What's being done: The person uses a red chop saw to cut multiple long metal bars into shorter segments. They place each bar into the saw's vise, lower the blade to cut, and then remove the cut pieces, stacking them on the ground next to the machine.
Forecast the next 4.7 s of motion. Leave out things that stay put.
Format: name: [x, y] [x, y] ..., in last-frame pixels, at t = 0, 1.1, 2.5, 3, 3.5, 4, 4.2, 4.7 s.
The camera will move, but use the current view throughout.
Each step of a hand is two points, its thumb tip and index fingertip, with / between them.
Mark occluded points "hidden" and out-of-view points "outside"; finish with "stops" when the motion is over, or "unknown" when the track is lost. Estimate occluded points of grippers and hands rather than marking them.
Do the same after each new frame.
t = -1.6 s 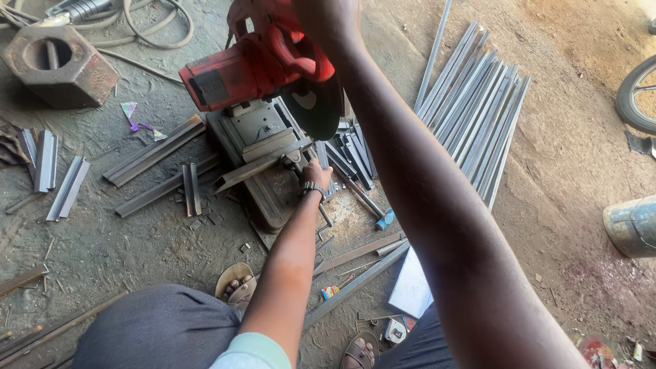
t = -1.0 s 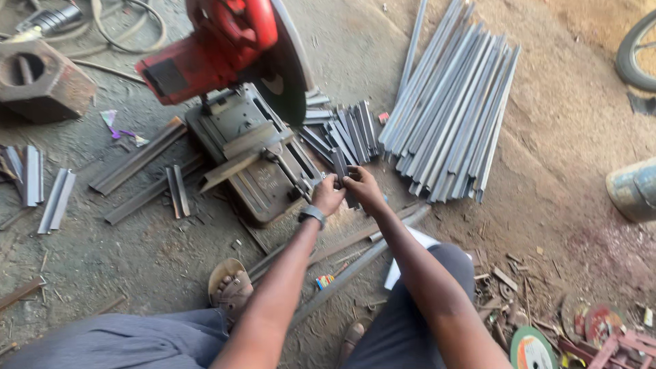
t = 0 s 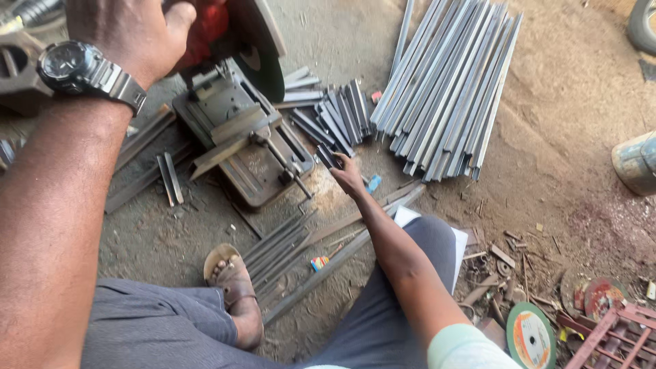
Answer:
short steel angle bar: [329, 158] [301, 115] [307, 118] [289, 159] [258, 175] [266, 188] [270, 185] [239, 209]
left hand: [187, 12]/outside outside outside [239, 149]/[232, 128] [217, 179]/[230, 181] [211, 162]/[224, 171] [226, 187]/[238, 200] [229, 187]/[235, 189]
right hand: [331, 171]/[331, 154] [301, 130]/[310, 108] [314, 133]/[316, 110] [303, 140]/[296, 142] [274, 151]/[267, 157] [278, 168]/[273, 171] [286, 167]/[279, 169] [258, 216]/[259, 199]

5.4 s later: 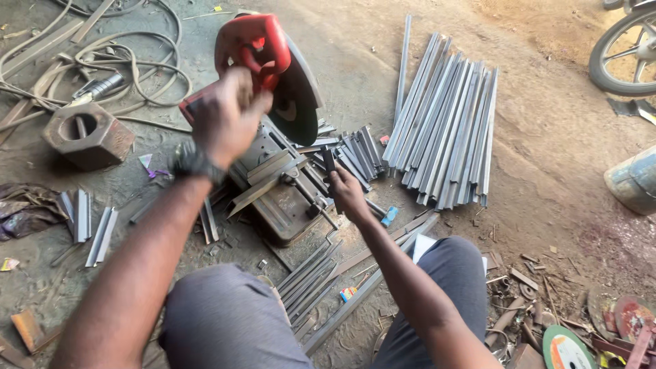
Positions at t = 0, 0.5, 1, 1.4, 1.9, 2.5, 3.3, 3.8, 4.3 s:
red chop saw: [258, 87] [251, 87] [252, 87] [251, 84] [241, 83] [241, 83] [241, 83] [241, 83] hidden
short steel angle bar: [332, 176] [342, 152] [339, 143] [332, 145] [328, 193] [201, 248] [108, 229] stops
short steel angle bar: hidden hidden hidden hidden hidden hidden [345, 171] [343, 175] [370, 142]
left hand: [271, 98]/[252, 85] [304, 40]/[300, 29] [309, 58]/[305, 25] [312, 62]/[304, 26] [270, 158]/[271, 146] [208, 239]/[212, 241] [173, 219]/[148, 192] [255, 153]/[232, 147] unknown
right hand: [331, 173]/[327, 168] [335, 143]/[336, 151] [331, 135]/[332, 143] [333, 149]/[329, 145] [333, 187]/[325, 177] [300, 221]/[295, 212] [365, 194]/[367, 185] [354, 191]/[358, 181] [376, 147]/[367, 136]

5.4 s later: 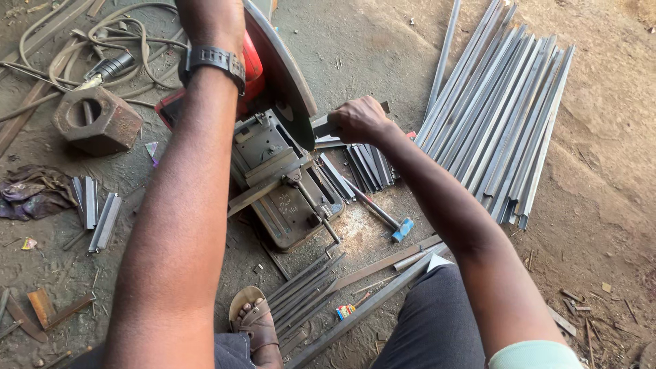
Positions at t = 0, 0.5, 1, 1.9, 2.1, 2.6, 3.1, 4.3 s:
red chop saw: [246, 90] hidden hidden [234, 93] [234, 93] [238, 96] [248, 92] [248, 109]
short steel angle bar: [346, 119] [340, 115] [334, 143] [333, 185] [331, 183] [310, 169] stops
right hand: [335, 122]/[342, 125] [328, 125]/[341, 122] [333, 155]/[335, 153] [334, 174]/[330, 176] [338, 168]/[341, 163] [205, 80]/[209, 64] [228, 74]/[234, 61] [245, 105]/[251, 100]

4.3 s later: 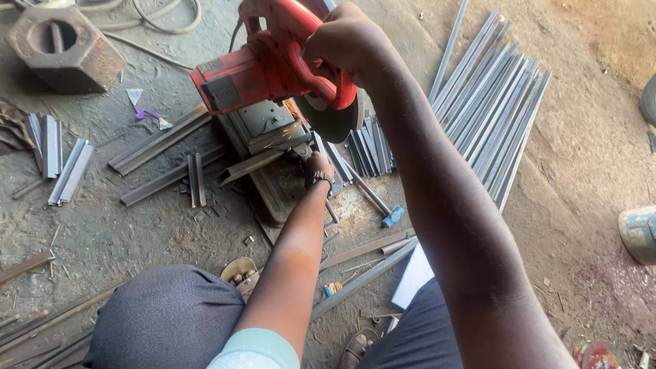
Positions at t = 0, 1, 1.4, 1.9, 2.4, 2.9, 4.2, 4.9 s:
red chop saw: [279, 70] [281, 74] [282, 74] [284, 77] [278, 56] [272, 56] stops
short steel angle bar: [318, 147] [319, 146] [319, 147] [321, 150] [321, 149] [357, 175] [357, 174] [358, 180]
left hand: [325, 163]/[320, 161] [324, 162]/[319, 158] [325, 161]/[319, 159] [327, 160]/[320, 159] [330, 165]/[322, 161] [361, 194]/[353, 187] [352, 249]/[347, 243] [334, 197]/[349, 211]
right hand: [318, 62]/[323, 58] [316, 66]/[313, 64] [319, 70]/[313, 64] [316, 73]/[309, 65] [301, 2]/outside [362, 185]/[364, 180] [346, 192]/[347, 187] [352, 187]/[358, 172]

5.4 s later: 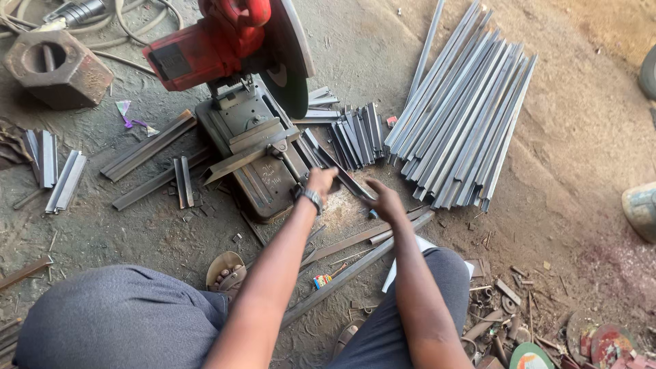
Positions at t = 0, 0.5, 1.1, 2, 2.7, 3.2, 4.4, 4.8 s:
red chop saw: [232, 49] [232, 49] [239, 54] [246, 60] [249, 67] [251, 69] stops
short steel angle bar: [321, 164] [305, 141] [301, 142] [302, 138] [306, 143] stops
left hand: [337, 169]/[330, 172] [311, 149]/[305, 145] [312, 157]/[309, 155] [308, 152]/[309, 150] [311, 156]/[311, 153] stops
right hand: [362, 200]/[367, 180] [377, 205]/[383, 192] unknown

